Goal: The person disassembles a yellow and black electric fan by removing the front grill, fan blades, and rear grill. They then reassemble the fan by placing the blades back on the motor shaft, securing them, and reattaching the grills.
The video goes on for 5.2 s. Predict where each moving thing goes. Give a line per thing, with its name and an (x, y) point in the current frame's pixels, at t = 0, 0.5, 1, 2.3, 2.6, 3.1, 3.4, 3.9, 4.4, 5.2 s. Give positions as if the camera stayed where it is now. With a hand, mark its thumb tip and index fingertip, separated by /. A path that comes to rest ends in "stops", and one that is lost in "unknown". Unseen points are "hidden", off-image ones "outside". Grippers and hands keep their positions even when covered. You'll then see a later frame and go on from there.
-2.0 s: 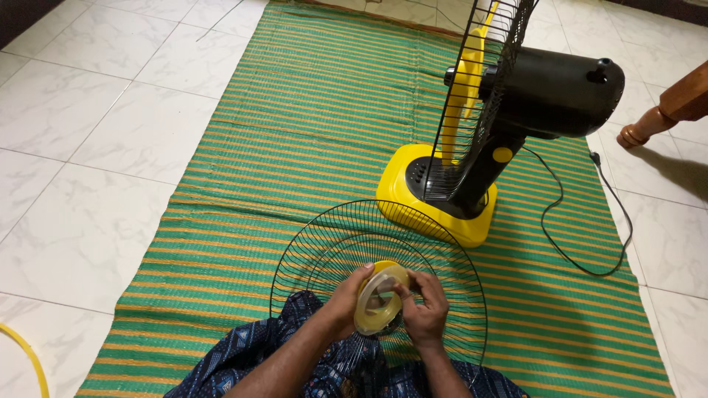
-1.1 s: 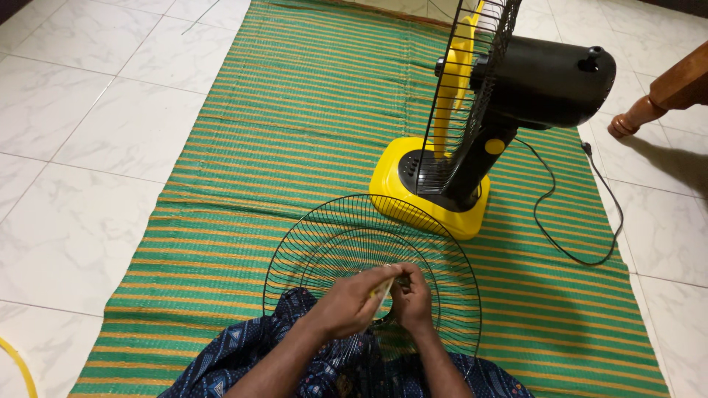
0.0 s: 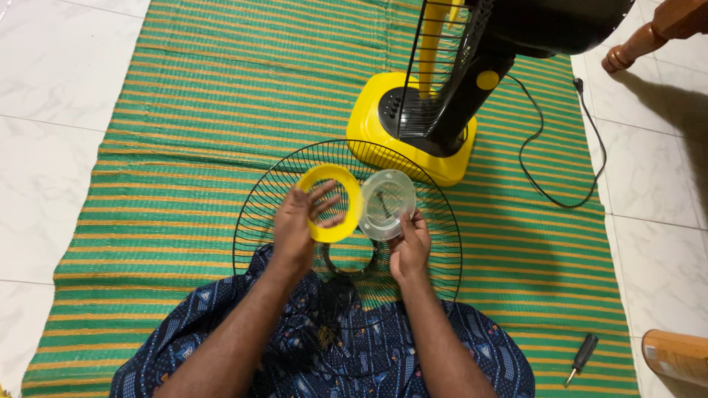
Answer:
small yellow plastic ring: (329, 203) (346, 217) (354, 197) (104, 366) stops
clear plastic logo cap: (386, 205) (362, 209) (360, 197) (31, 353) (43, 334) (36, 330) (40, 341) (35, 349) (32, 352) (34, 289)
small metal screws: hidden hidden outside outside hidden hidden hidden hidden (44, 363) hidden
left hand: (298, 187)/(316, 177) (313, 195)/(325, 191) (317, 182)/(319, 177) outside outside outside outside outside outside (42, 312)/(34, 313)
right hand: (407, 215)/(407, 208) (388, 225)/(386, 215) (391, 221)/(384, 210) (47, 346)/(60, 327) (60, 329)/(77, 311) (60, 319)/(71, 307) (64, 314)/(78, 313) (54, 322)/(70, 325) (68, 312)/(80, 302) (83, 296)/(93, 279)

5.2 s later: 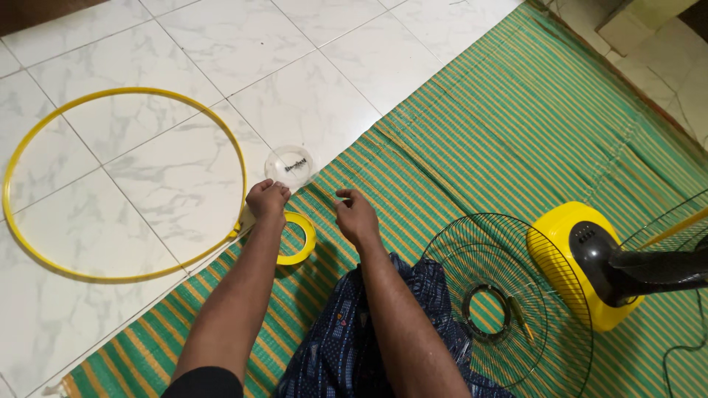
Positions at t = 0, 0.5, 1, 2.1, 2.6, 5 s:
small yellow plastic ring: (291, 238) (286, 245) (302, 163) (308, 137) stops
black wire front grill: (490, 312) (490, 312) (490, 312) (478, 301) (488, 302) (488, 302)
yellow-handled screwdriver: (522, 322) (522, 322) (522, 322) hidden (507, 314) outside
left hand: (280, 183)/(274, 180) (274, 233)/(270, 218) (284, 168)/(273, 162) (454, 342)/(480, 312) (457, 254)/(459, 216) (411, 244)/(411, 226)
right hand: (336, 200)/(340, 193) (337, 201)/(343, 193) (430, 251)/(436, 236) (502, 334)/(518, 324) (508, 328)/(514, 321) outside

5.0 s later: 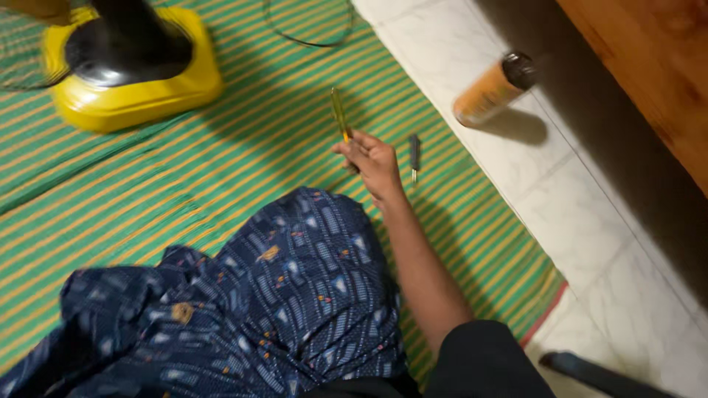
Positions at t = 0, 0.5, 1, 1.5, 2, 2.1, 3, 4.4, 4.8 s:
yellow and black table fan: (127, 44) (127, 44) (127, 44) outside outside outside (144, 2) (265, 80) (279, 106)
yellow-handled screwdriver: (341, 117) (431, 183) hidden hidden hidden hidden hidden hidden hidden
left hand: (21, 323)/outside (230, 248)/(230, 232) (146, 194)/(130, 173) (119, 185)/(119, 172) (117, 182)/(117, 170) (119, 181)/(119, 168) (77, 194)/(72, 178) outside (325, 29)/outside
right hand: (348, 147)/(345, 134) (423, 190)/(434, 184) (274, 93)/(272, 53) outside outside outside outside (396, 110)/(367, 83) (401, 153)/(399, 158)

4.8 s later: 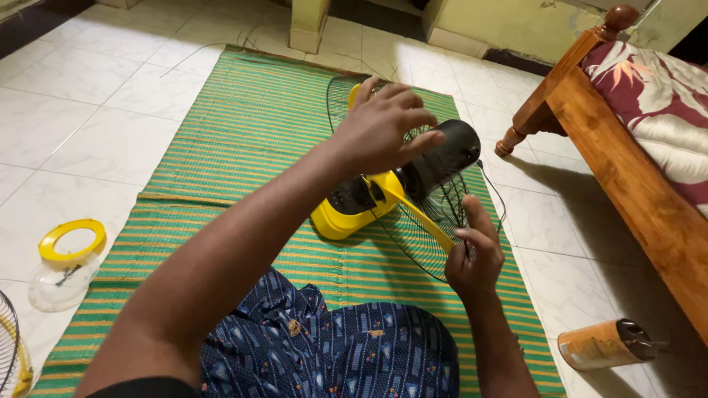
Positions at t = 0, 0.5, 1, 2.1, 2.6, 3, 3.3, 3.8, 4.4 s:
yellow and black table fan: (404, 182) (376, 192) (303, 182) (315, 207) (379, 201) (385, 203) (357, 205) (295, 185) (302, 188)
left hand: (441, 140)/(430, 125) (362, 201)/(385, 177) (268, 210)/(302, 176) (212, 146)/(227, 134) (454, 223)/(470, 198) (468, 217)/(486, 192) (344, 169)/(355, 149) (177, 126)/(188, 118) (211, 94)/(228, 91)
right hand: (466, 235)/(461, 228) (460, 238)/(459, 214) (406, 169)/(403, 153) (368, 286)/(367, 235) (526, 298)/(528, 287) (540, 268)/(537, 260) (474, 217)/(482, 190) (455, 187)/(452, 164) (325, 266)/(324, 261)

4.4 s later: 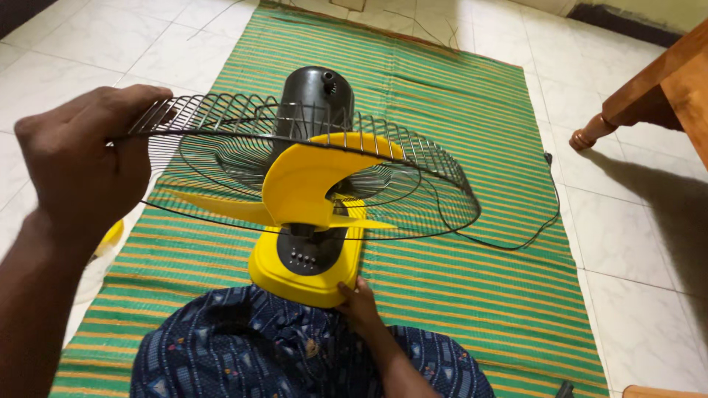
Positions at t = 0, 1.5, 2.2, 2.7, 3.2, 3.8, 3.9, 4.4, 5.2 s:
yellow and black table fan: (310, 199) (339, 243) (304, 183) (306, 145) (323, 146) (321, 147) (322, 148) (323, 149) (332, 149)
left hand: (137, 104)/(160, 99) (261, 164)/(282, 140) (169, 28)/(186, 26) (295, 159)/(266, 117) (322, 177)/(317, 139) (310, 177)/(317, 134) (310, 178)/(318, 134) (313, 181)/(319, 134) (316, 188)/(323, 137)
right hand: (341, 281)/(341, 273) (397, 256)/(383, 257) (326, 184)/(327, 205) (325, 148)/(343, 178) (334, 156)/(358, 180) (332, 162)/(354, 182) (332, 161)/(353, 181) (349, 144)/(356, 183) (348, 166)/(364, 192)

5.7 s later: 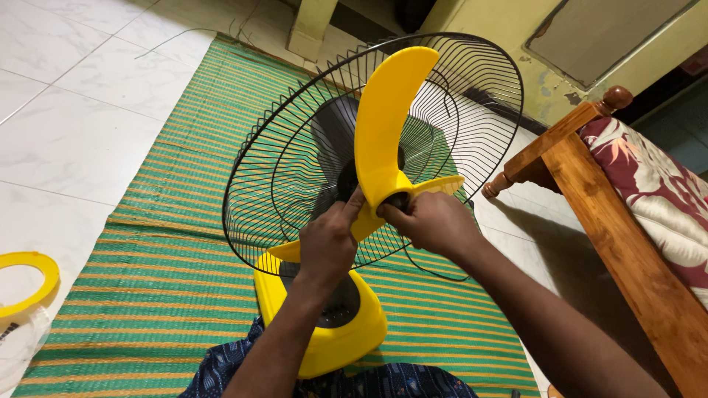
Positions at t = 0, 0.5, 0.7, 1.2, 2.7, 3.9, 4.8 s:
yellow and black table fan: (365, 192) (365, 192) (366, 192) (366, 193) (360, 194) (353, 189) (352, 200)
left hand: (347, 225)/(366, 180) (345, 225)/(365, 179) (344, 226)/(366, 180) (344, 227)/(368, 178) (338, 224)/(360, 185) (371, 221)/(377, 216) (367, 197)/(378, 209)
right hand: (381, 213)/(408, 228) (382, 217)/(413, 214) (383, 218)/(413, 215) (384, 217)/(412, 212) (439, 281)/(444, 268) (377, 175)/(386, 155) (378, 191)/(380, 181)

